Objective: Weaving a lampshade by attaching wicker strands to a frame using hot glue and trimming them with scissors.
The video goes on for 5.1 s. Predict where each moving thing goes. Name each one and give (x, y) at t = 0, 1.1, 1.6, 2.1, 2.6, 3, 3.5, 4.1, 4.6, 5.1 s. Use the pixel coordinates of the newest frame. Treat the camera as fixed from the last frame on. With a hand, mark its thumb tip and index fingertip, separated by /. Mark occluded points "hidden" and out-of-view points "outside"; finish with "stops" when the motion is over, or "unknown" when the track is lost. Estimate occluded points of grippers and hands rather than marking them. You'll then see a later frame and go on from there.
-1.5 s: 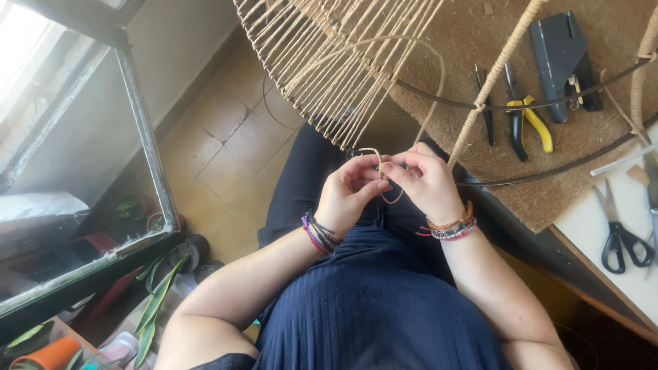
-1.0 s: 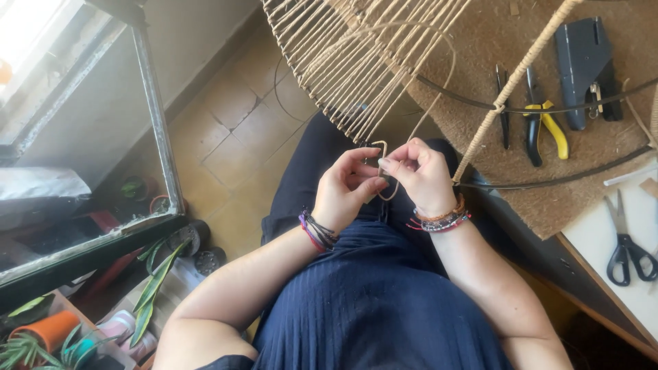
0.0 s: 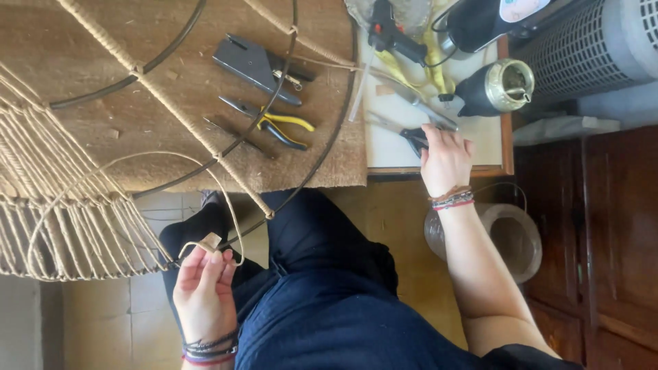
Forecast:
black-handled scissors: (407, 134) (254, 239) (168, 217) (181, 205) (246, 253) (238, 257) (236, 259) (266, 206) (249, 104) (248, 99)
black and orange hot glue gun: (389, 31) (389, 31) (389, 31) (389, 31) (389, 31) (389, 31) (389, 31) (389, 31) (389, 31) (378, 18)
loose tan wicker strand: (218, 183) (193, 176) (155, 181) (163, 173) (176, 177) (178, 179) (176, 179) (194, 176) (203, 162) (211, 168)
left hand: (212, 259)/(206, 245) (207, 255)/(195, 244) (204, 261)/(190, 249) (203, 259)/(191, 246) (203, 257)/(192, 243) (203, 254)/(190, 242) (201, 255)/(188, 242) (207, 252)/(193, 239) (208, 242)/(192, 232) (205, 246)/(195, 235)
right hand: (427, 152)/(424, 126) (275, 268)/(259, 248) (190, 249)/(181, 217) (196, 240)/(184, 211) (267, 280)/(257, 254) (252, 283)/(245, 258) (249, 285)/(241, 263) (277, 241)/(272, 208) (272, 120)/(266, 108) (394, 48)/(395, 13)

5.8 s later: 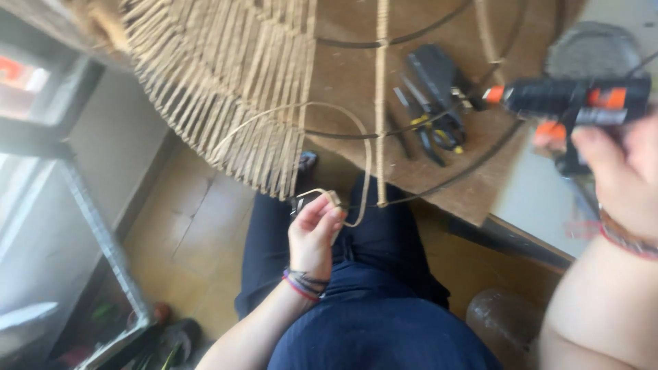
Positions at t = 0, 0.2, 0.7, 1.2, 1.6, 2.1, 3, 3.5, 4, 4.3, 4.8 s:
black and orange hot glue gun: (571, 103) (432, 159) (368, 172) (364, 177) (364, 176) (364, 176) (358, 172) (358, 175) (361, 182) (365, 183) (388, 177)
loose tan wicker strand: (367, 144) (367, 140) (350, 130) (347, 127) (347, 127) (347, 127) (349, 128) (348, 127) (348, 128) (349, 129) (361, 139)
right hand: (588, 136)/(563, 113) (449, 182)/(444, 153) (378, 181)/(372, 155) (371, 187)/(371, 153) (371, 187)/(373, 152) (371, 190)/(374, 152) (363, 182)/(371, 146) (364, 187)/(375, 150) (367, 194)/(378, 156) (372, 196)/(383, 156) (395, 188)/(402, 156)

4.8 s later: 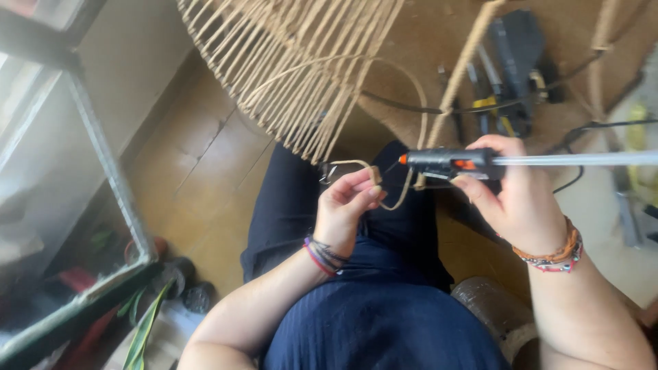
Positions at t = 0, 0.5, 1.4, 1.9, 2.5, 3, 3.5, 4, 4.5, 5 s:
black and orange hot glue gun: (458, 164) outside hidden hidden hidden hidden hidden hidden hidden hidden
loose tan wicker strand: (424, 115) (433, 124) (434, 104) (430, 105) (430, 110) (431, 115) (435, 108) (432, 113) (431, 114) (425, 119)
left hand: (375, 194)/(372, 174) (382, 181)/(383, 165) (368, 163)/(376, 160) (375, 173)/(387, 162) (377, 176)/(384, 175) (332, 160)/(374, 135) (388, 167)/(375, 210) (391, 191)/(393, 208) (360, 185)/(359, 195) (389, 189)/(386, 178)
right hand: (461, 178)/(480, 144) outside (388, 193)/(398, 196) (390, 202)/(401, 210) (394, 207)/(401, 220) (400, 205)/(409, 219) (399, 206)/(410, 216) (400, 208)/(407, 221) (404, 207)/(411, 220) (411, 197)/(416, 213)

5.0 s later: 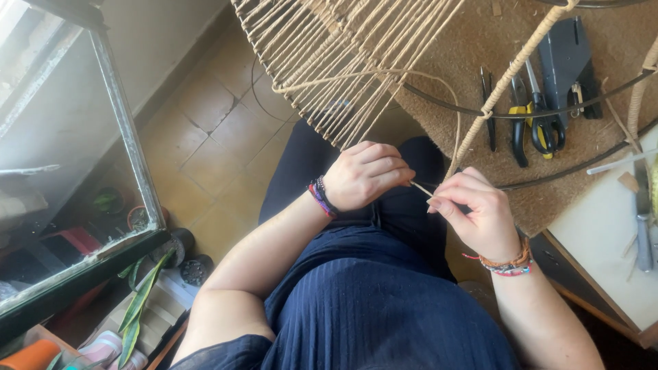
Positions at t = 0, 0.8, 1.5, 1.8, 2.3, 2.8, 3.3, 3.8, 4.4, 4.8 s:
loose tan wicker strand: (459, 123) (459, 120) (462, 115) (462, 114) (480, 96) (483, 95) (480, 96) (480, 93) (491, 94) (487, 95)
left hand: (416, 183)/(413, 174) (417, 177)/(402, 170) (410, 172)/(407, 173) (406, 164)/(402, 167) (405, 168)/(407, 176) (408, 172)/(409, 177) (404, 174)/(407, 172) (405, 168)/(407, 171) (409, 154)/(415, 150) (418, 170)/(400, 191)
right hand: (431, 197)/(433, 213) (434, 189)/(436, 207) (439, 187)/(440, 203) (441, 185)/(441, 190) (438, 180)/(440, 179) (439, 181)/(440, 179) (437, 179)/(439, 178) (435, 180)/(438, 179) (453, 180)/(454, 166) (651, 167)/outside

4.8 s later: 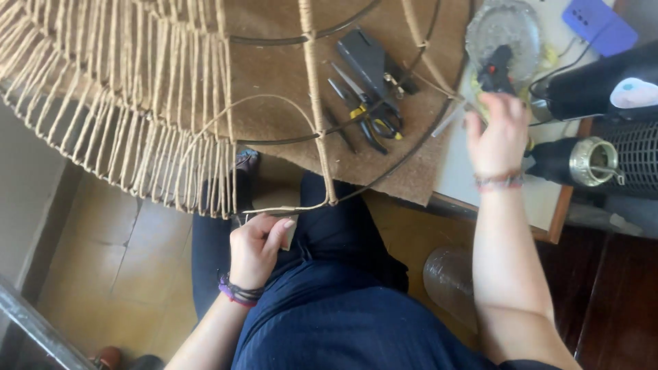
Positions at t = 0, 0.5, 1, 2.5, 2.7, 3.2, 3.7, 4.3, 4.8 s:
black and orange hot glue gun: (497, 72) (505, 53) (431, 51) (319, 158) (392, 107) (483, 68) (485, 69) (521, 73) (521, 73)
loose tan wicker strand: (311, 127) (303, 130) (293, 121) (294, 117) (299, 123) (308, 136) (301, 124) (267, 120) (151, 101)
left hand: (291, 219)/(288, 244) (276, 212)/(282, 202) (280, 221)/(276, 192) (284, 222)/(277, 199) (284, 222)/(278, 213) (276, 216)/(277, 208) (276, 227)/(286, 207) (187, 151)/(189, 148) outside
right hand: (469, 115)/(479, 99) (504, 75)/(518, 71) (461, 123)/(458, 114) (296, 184)/(308, 160) (371, 128)/(394, 118) (484, 93)/(500, 57) (483, 99)/(483, 64) (302, 169)/(294, 141) (265, 137)/(275, 108)

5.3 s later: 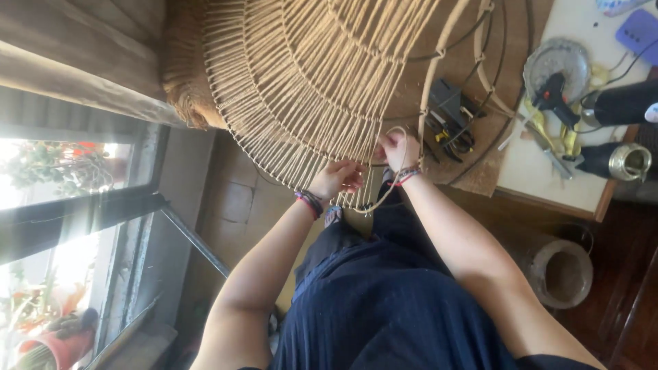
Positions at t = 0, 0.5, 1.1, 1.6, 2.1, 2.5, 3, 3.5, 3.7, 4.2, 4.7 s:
loose tan wicker strand: (391, 189) (392, 254) (350, 126) (331, 137) (319, 183) (324, 241) (324, 221) (349, 227) (326, 233) (397, 209) (417, 181)
black binder clip: (367, 211) (367, 211) (381, 210) (437, 198) (502, 129) stops
left hand: (353, 165)/(363, 169) (387, 163)/(389, 162) (399, 154)/(395, 157) (386, 152)/(383, 155) (387, 157)/(382, 158) (368, 211)/(367, 185) (378, 189)/(359, 177) (387, 185)/(384, 177) (395, 140)/(382, 133) (413, 136)/(402, 139) (410, 203)/(402, 214)
right hand: (377, 136)/(380, 147) (392, 196)/(389, 194) (378, 213)/(378, 209) (419, 205)/(427, 204) (457, 136)/(455, 128) (407, 148)/(406, 145) (365, 148)/(363, 153) (390, 90)/(390, 100) (393, 98)/(394, 106) (419, 151)/(418, 145) (419, 143)/(420, 152)

